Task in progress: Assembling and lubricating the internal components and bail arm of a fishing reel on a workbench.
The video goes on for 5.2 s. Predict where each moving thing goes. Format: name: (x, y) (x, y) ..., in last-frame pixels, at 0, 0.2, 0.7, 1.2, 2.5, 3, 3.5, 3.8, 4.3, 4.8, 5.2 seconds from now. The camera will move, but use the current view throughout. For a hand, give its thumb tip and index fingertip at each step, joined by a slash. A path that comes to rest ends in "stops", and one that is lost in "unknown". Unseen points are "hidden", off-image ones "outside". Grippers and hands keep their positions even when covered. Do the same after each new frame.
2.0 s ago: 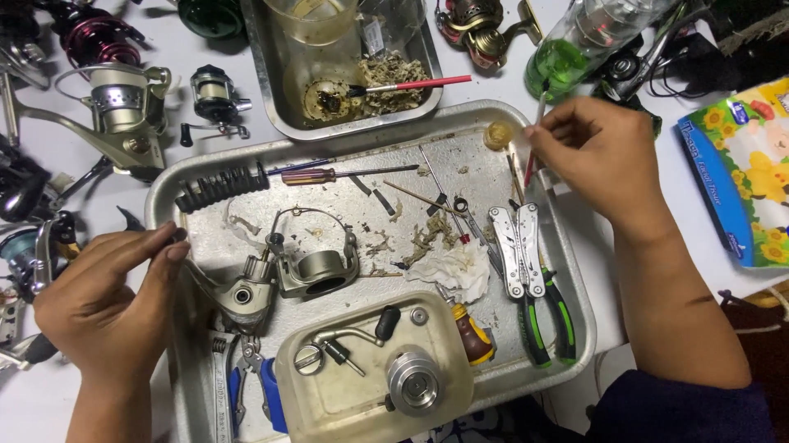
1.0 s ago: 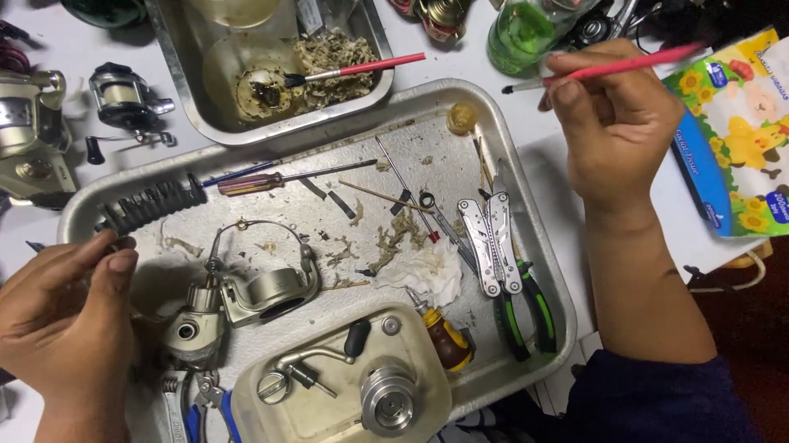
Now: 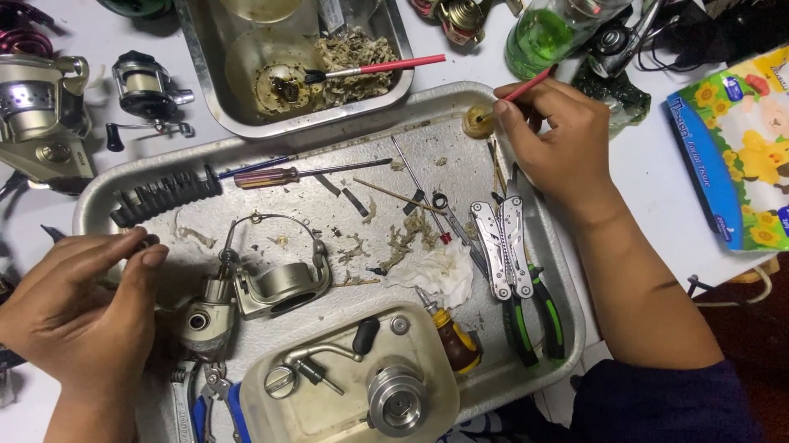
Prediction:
thin red-handled grease brush: (518, 92) (525, 87) (521, 88) (535, 78) (552, 80) (531, 96) (523, 114) (536, 104) (508, 127) (537, 100) (559, 79)
right hand: (499, 101)/(499, 98) (508, 96)/(510, 104) (499, 97)/(505, 106) (512, 89)/(508, 90) (526, 80)/(529, 87) (504, 98)/(508, 91) (502, 107)/(494, 106) (511, 101)/(510, 100) (496, 126)/(481, 115) (513, 99)/(512, 94) (539, 83)/(536, 71)

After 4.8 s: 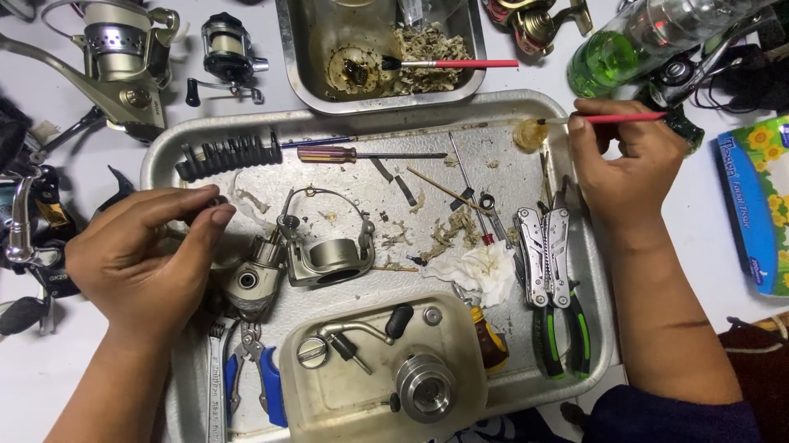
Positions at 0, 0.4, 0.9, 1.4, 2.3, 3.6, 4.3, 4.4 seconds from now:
thin red-handled grease brush: (604, 118) (626, 102) (524, 108) (370, 222) (352, 230) (410, 174) (485, 186) (494, 192)
small dark ring bearing: (221, 199) (220, 199) (221, 204) (239, 215) (247, 222) (290, 215) (340, 224) (345, 225)
silver reel rotor with bail arm: (332, 256) (332, 256) (332, 256) (332, 256) (332, 256) (331, 253) (356, 255) (362, 255)
left hand: (227, 198)/(209, 194) (224, 197)/(212, 194) (217, 212)/(221, 200) (235, 225)/(245, 206) (243, 232)/(248, 214) (279, 211)/(283, 215) (327, 214)/(339, 221) (330, 215)/(342, 221)
right hand: (580, 114)/(579, 109) (605, 103)/(603, 91) (497, 120)/(494, 95) (330, 226)/(328, 214) (322, 230)/(322, 222) (370, 176)/(372, 168) (456, 184)/(463, 180) (466, 189)/(472, 183)

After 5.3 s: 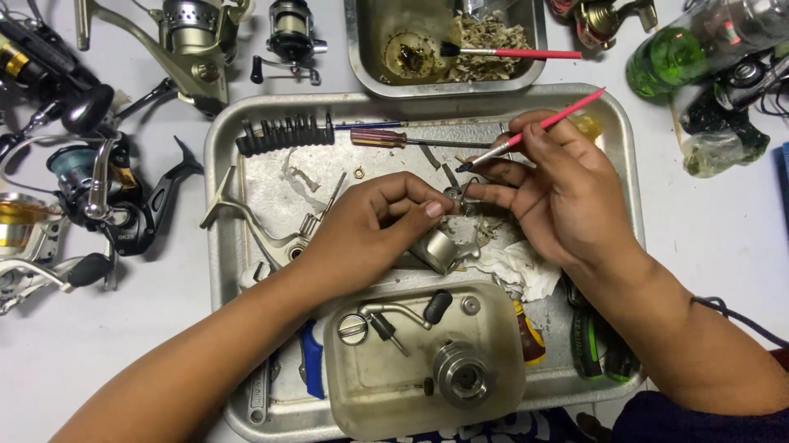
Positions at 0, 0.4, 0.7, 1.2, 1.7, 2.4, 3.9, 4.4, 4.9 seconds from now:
thin red-handled grease brush: (533, 130) (557, 114) (687, 149) (614, 182) (603, 177) (549, 243) (590, 205) (583, 210) (578, 213)
small dark ring bearing: (457, 197) (492, 202) (489, 183) (485, 184) stops
silver reel rotor with bail arm: (434, 247) (452, 249) (453, 241) (455, 241) (455, 239) (456, 237) stops
left hand: (443, 209)/(450, 210) (472, 208)/(474, 211) (460, 187)/(464, 197) (454, 191)/(461, 196) (460, 193)/(457, 207) (459, 196)/(459, 206) (457, 198)/(459, 207) (460, 200)/(458, 211) (461, 205)/(460, 213)
right hand: (528, 135)/(516, 128) (555, 117)/(538, 114) (642, 155)/(638, 144) (562, 184)/(555, 176) (552, 173)/(553, 171) (513, 225)/(513, 214) (540, 186)/(545, 183) (537, 195)/(536, 193) (534, 193)/(534, 194)

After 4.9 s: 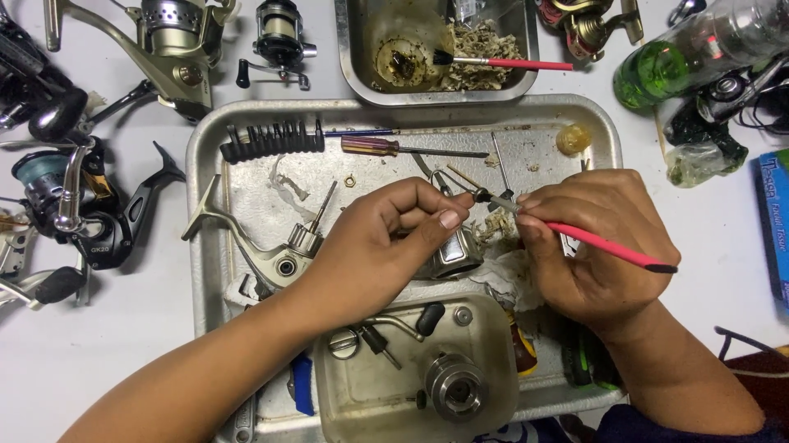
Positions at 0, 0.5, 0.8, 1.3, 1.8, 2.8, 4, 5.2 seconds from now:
thin red-handled grease brush: (574, 233) (731, 137) (665, 110) (623, 118) (658, 108) (602, 196) (591, 209) (582, 222)
left hand: (456, 222)/(455, 229) (439, 201)/(444, 214) (438, 206)/(439, 219) (435, 207)/(438, 217) (436, 206)/(440, 217) (454, 220)/(453, 232) (454, 225)/(452, 239) (445, 208)/(445, 225)
right hand: (530, 212)/(530, 212) (684, 122)/(685, 117) (643, 118)/(643, 102) (612, 124)/(609, 118) (635, 113)/(642, 99) (563, 199)/(570, 182) (548, 209)/(555, 193) (546, 211)/(552, 203)

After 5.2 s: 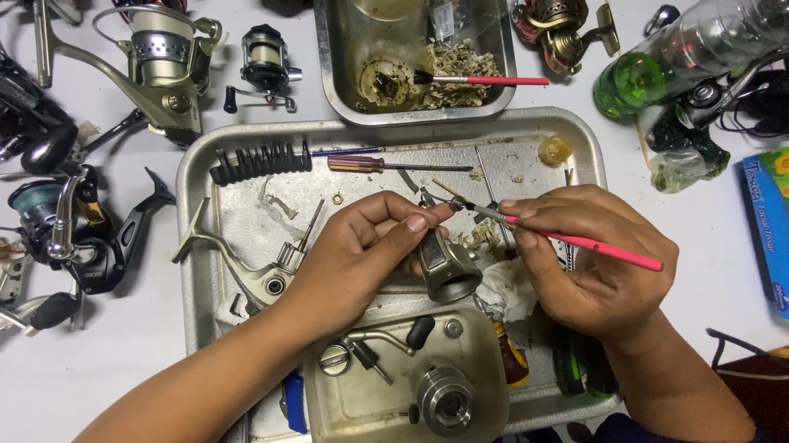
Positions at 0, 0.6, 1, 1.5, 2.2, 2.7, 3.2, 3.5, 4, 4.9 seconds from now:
right hand: (522, 225)/(528, 217) (504, 232)/(516, 224) (510, 226)/(522, 223) (523, 231)/(529, 228) (511, 226)/(526, 218) (511, 227)/(525, 220) (508, 232)/(517, 224) (513, 226)/(530, 216) stops

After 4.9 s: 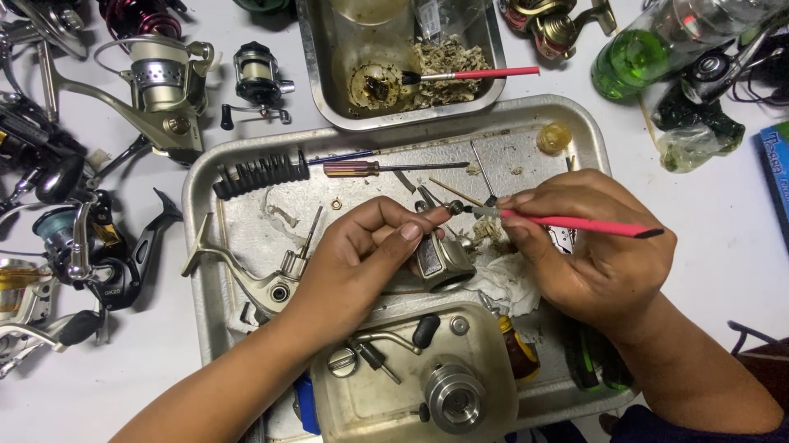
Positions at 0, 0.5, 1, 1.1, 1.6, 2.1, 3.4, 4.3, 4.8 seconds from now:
thin red-handled grease brush: (557, 221) (539, 242) (552, 220) (556, 219) (545, 228) (543, 230) (553, 221) (603, 200) (633, 183)
right hand: (503, 216)/(523, 207) (498, 237)/(503, 208) (491, 225)/(517, 190) (500, 219)/(525, 188) (497, 224)/(514, 195) (492, 233)/(505, 201) (508, 218)/(515, 201) (552, 210)/(555, 193) (619, 181)/(616, 173)

